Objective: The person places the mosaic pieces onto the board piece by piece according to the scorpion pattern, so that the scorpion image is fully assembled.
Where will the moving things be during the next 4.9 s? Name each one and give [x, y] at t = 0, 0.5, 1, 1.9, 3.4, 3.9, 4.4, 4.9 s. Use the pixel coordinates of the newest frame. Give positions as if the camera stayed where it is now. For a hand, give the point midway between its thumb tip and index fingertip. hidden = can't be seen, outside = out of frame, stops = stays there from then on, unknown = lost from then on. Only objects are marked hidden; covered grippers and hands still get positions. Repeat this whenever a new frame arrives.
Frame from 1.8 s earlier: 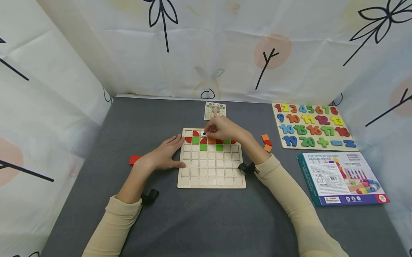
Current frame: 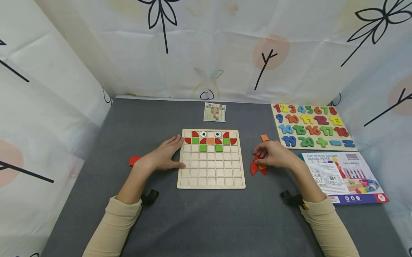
red quarter-circle tile: [256, 159] [256, 158] [254, 157] [235, 153] [219, 155] stops
right hand: [255, 160] [255, 160] [253, 159] [233, 156] [218, 156] [237, 157] [252, 170] [252, 169]

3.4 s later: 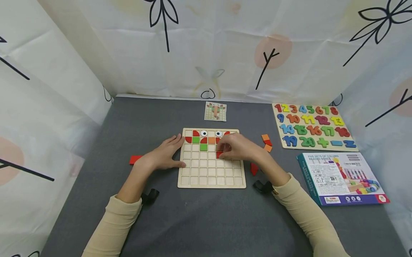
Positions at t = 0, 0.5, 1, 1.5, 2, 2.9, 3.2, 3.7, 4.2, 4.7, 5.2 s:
red quarter-circle tile: [254, 168] [254, 168] [254, 168] [253, 167] [253, 165] [237, 155] [227, 151] [214, 148] [204, 152] stops
right hand: [218, 155] [238, 157] [253, 170] [252, 168] [251, 167] [235, 158] [224, 154] [211, 150] [203, 153] [200, 155] [202, 157]

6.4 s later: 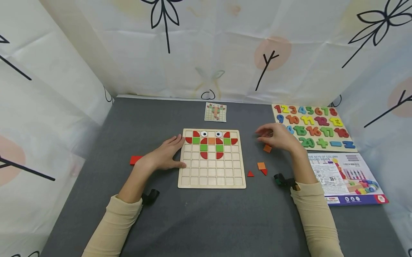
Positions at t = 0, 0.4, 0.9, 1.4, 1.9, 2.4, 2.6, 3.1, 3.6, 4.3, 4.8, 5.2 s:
orange square tile: [265, 138] [265, 138] [263, 137] [252, 137] [230, 141] [214, 148] stops
right hand: [257, 137] [264, 137] [263, 138] [251, 138] [228, 143] [212, 149] [210, 150] [210, 150] [223, 149] [258, 148] [266, 150] [263, 151]

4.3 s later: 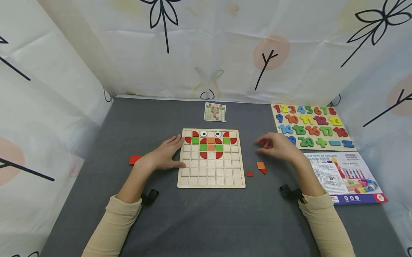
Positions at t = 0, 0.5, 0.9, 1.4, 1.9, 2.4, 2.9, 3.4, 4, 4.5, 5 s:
orange square tile: hidden [266, 149] [264, 149] [245, 149] [222, 153] [211, 155] stops
right hand: [257, 148] [265, 150] [262, 150] [243, 151] [220, 155] [209, 157] [208, 156] [209, 154] [217, 156] [241, 161] [256, 165]

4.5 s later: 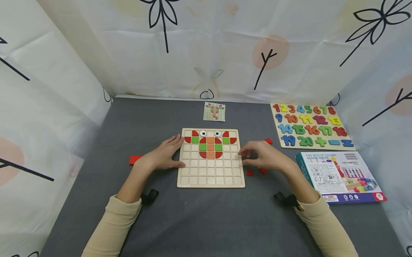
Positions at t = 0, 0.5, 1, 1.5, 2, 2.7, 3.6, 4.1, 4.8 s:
orange square tile: [259, 165] [260, 164] [260, 165] [259, 166] [258, 164] [245, 161] [214, 162] stops
right hand: [241, 160] [255, 165] [257, 167] [257, 167] [258, 166] [244, 163] [213, 164] [210, 164] [223, 166]

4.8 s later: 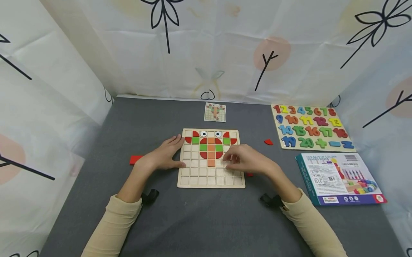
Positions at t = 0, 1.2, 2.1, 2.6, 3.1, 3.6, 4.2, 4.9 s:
red rounded tile: [268, 142] [268, 142] [267, 144] [252, 147] [228, 161] [215, 170] [214, 171] [212, 172]
right hand: [224, 166] [269, 143] [268, 145] [253, 150] [229, 164] [215, 174] [213, 174] [210, 175]

